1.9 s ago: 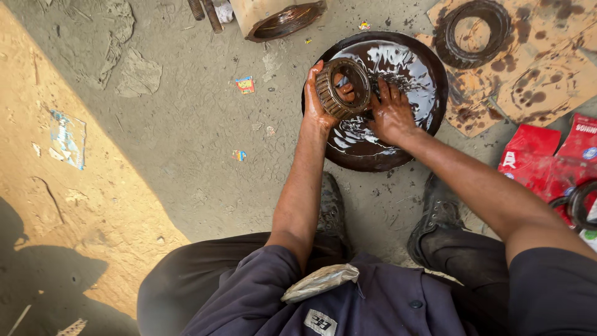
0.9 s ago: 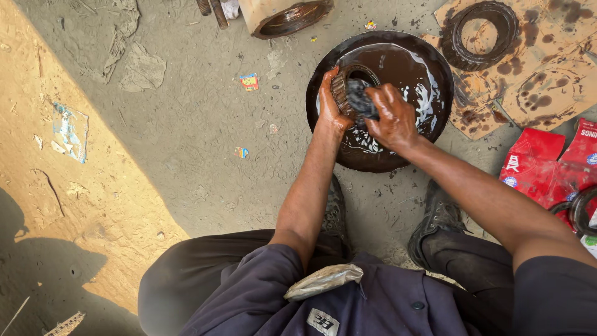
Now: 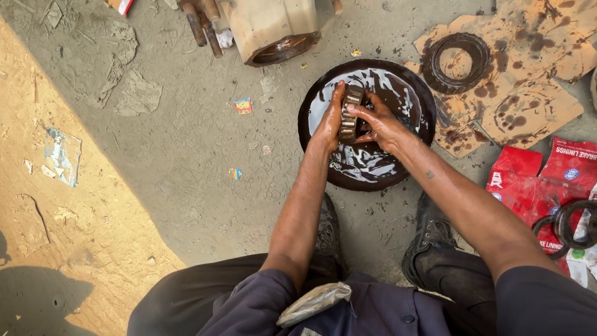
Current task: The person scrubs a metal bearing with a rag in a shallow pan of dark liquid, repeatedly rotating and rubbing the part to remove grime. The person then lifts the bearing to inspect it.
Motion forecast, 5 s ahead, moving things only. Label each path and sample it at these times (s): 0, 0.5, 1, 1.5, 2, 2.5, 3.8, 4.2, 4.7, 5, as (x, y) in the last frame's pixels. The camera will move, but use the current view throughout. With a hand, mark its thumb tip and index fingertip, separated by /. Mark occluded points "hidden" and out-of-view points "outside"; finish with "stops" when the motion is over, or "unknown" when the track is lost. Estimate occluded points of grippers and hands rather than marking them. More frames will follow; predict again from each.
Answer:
dark wet rag: (390, 126) (404, 132) (404, 132) (404, 132) (404, 132) (404, 132) (374, 128) (356, 122) (385, 99) (385, 113)
left hand: (337, 84)/(353, 93) (341, 82)/(351, 92) (335, 78)/(359, 99) (355, 91)/(355, 92) (340, 87)/(352, 95) (339, 87)/(346, 92) (347, 99)/(357, 106) (352, 98)/(361, 105) (344, 98)/(351, 107) (337, 91)/(360, 106)
right hand: (349, 109)/(360, 91) (345, 119)/(357, 93) (341, 148)/(344, 107) (380, 96)/(352, 114) (358, 103)/(360, 100) (346, 154)/(350, 110) (383, 138)/(378, 122) (359, 118)/(363, 119) (383, 92)/(387, 88) (393, 93)/(389, 97)

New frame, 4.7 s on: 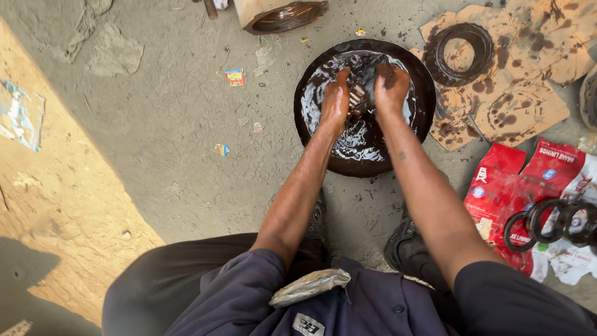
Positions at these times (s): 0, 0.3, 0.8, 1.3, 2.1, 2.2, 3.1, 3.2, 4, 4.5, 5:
metal tapered roller bearing: (356, 96) (359, 88) (354, 91) (367, 85) (371, 91) (371, 92) (357, 89) (357, 87) (359, 88) (353, 81) (339, 79)
dark wet rag: (384, 76) (384, 90) (383, 69) (392, 95) (396, 106) (397, 104) (383, 75) (382, 72) (383, 79) (370, 104) (372, 88)
left hand: (342, 72)/(348, 82) (336, 64)/(357, 82) (342, 62)/(343, 58) (337, 58)/(357, 74) (352, 62)/(361, 79) (355, 63)/(361, 83) (357, 61)/(355, 88) (358, 61)/(355, 89) (359, 62)/(354, 89) (333, 49)/(341, 65) (314, 51)/(324, 66)
right hand: (381, 69)/(386, 64) (392, 69)/(388, 74) (362, 71)/(374, 56) (402, 66)/(403, 67) (401, 70)/(387, 71) (399, 66)/(390, 68) (365, 72)/(370, 66) (369, 67)/(372, 65) (366, 67)/(371, 65) (380, 78)/(367, 80) (347, 124)/(351, 97)

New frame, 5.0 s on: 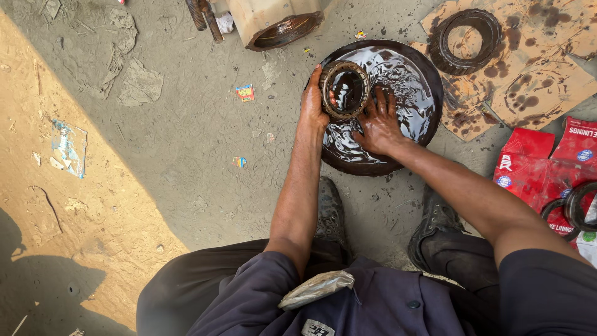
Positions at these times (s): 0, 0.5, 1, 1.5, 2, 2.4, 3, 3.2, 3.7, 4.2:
metal tapered roller bearing: (345, 90) (344, 95) (347, 98) (358, 102) (357, 100) (345, 109) (363, 96) (360, 97) (347, 107) (362, 97)
dark wet rag: (378, 96) (381, 98) (347, 101) (390, 108) (411, 116) stops
left hand: (318, 65)/(329, 78) (325, 71)/(339, 84) (351, 86)/(362, 86) (356, 76)/(366, 84) (349, 75)/(361, 87) (347, 67)/(358, 80) (354, 69)/(361, 71) (352, 66)/(367, 84) (345, 65)/(356, 88) (352, 69)/(357, 75)
right hand: (358, 133)/(359, 106) (383, 101)/(381, 87) (346, 96)/(354, 80) (391, 103)/(400, 90) (348, 96)/(370, 80) (336, 136)/(347, 89) (388, 80)/(365, 97) (383, 72)/(363, 91) (345, 133)/(350, 88) (386, 80)/(362, 101)

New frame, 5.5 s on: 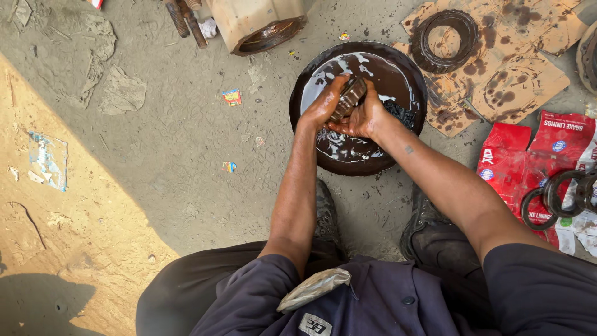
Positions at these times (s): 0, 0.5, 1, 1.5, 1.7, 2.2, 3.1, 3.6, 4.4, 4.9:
metal tapered roller bearing: (349, 98) (344, 94) (352, 97) (333, 103) (334, 108) (334, 103) (335, 93) (349, 97) (341, 115) (339, 119)
dark wet rag: (399, 113) (399, 113) (399, 113) (370, 108) (362, 133) (346, 111) (314, 105) (349, 95) (362, 105) (379, 102)
left hand: (343, 73)/(350, 77) (334, 70)/(349, 83) (349, 78)/(357, 88) (339, 78)/(344, 91) (335, 85)/(342, 97) (328, 77)/(340, 86) (339, 73)/(350, 80) (346, 80)/(343, 98) (328, 90)/(336, 98) (333, 95)/(334, 109)
right hand: (365, 72)/(332, 94) (329, 116)/(354, 71) (359, 84)/(347, 100) (377, 120)/(370, 103) (363, 118)/(362, 107) (348, 134)/(351, 96) (329, 101)/(331, 76) (355, 74)/(360, 63) (377, 84)/(385, 94) (382, 88)/(389, 87)

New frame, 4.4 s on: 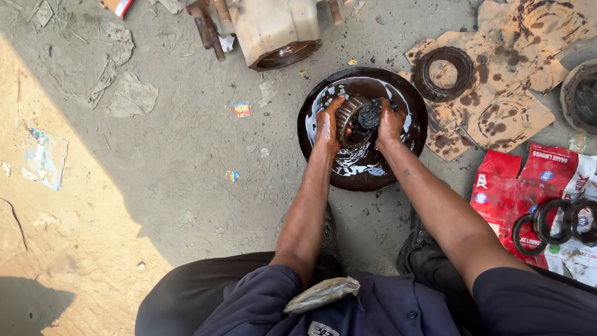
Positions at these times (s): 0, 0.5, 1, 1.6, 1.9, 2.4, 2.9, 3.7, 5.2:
metal tapered roller bearing: (352, 120) (349, 125) (338, 121) (344, 122) (338, 124) (346, 123) (358, 131) (346, 127) (368, 130)
dark wet rag: (371, 114) (391, 109) (372, 116) (367, 126) (336, 119) (380, 129) (390, 116) (374, 117) (327, 136)
left hand: (342, 96)/(348, 105) (345, 102)/(344, 116) (336, 101)/(339, 110) (342, 106)/(347, 111) (338, 101)/(345, 106) (329, 105)/(339, 108) (345, 104)/(352, 118) (339, 98)/(341, 120) (368, 103)/(380, 104)
right hand: (384, 98)/(390, 108) (390, 100)/(396, 100) (360, 137)/(368, 103) (377, 113)/(376, 103) (342, 126)/(348, 109) (371, 133)/(376, 128) (374, 106)/(376, 101) (362, 141)/(369, 110) (359, 124)/(361, 111)

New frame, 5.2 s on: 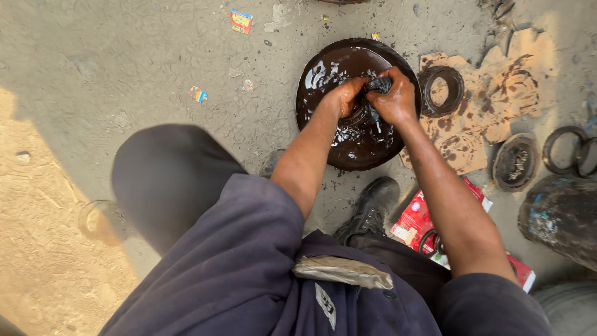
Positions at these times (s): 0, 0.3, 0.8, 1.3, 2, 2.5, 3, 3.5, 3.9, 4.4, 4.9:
metal tapered roller bearing: (354, 106) (363, 102) (361, 98) (360, 102) (313, 77) (300, 84) (294, 90) (296, 85) (300, 85) (301, 90) (318, 97)
dark wet rag: (378, 86) (401, 81) (402, 84) (394, 80) (350, 65) (315, 87) (317, 90) (313, 88) (325, 98) (334, 94) (342, 77)
left hand: (369, 80)/(377, 88) (380, 85)/(384, 91) (383, 78)/(377, 86) (378, 91)/(371, 93) (319, 52)/(321, 65) (296, 53)/(289, 77) (292, 59)/(276, 74) (292, 60)/(279, 74) (297, 66)/(287, 78) (304, 70)/(308, 76) (317, 64)/(328, 77)
right hand: (372, 95)/(381, 83) (395, 93)/(395, 80) (392, 93)/(397, 77) (386, 91)/(392, 77) (339, 74)/(354, 52) (312, 111)/(305, 81) (315, 118)/(311, 80) (322, 113)/(306, 86) (328, 115)/(320, 90) (335, 95)/(340, 92) (350, 78)/(355, 71)

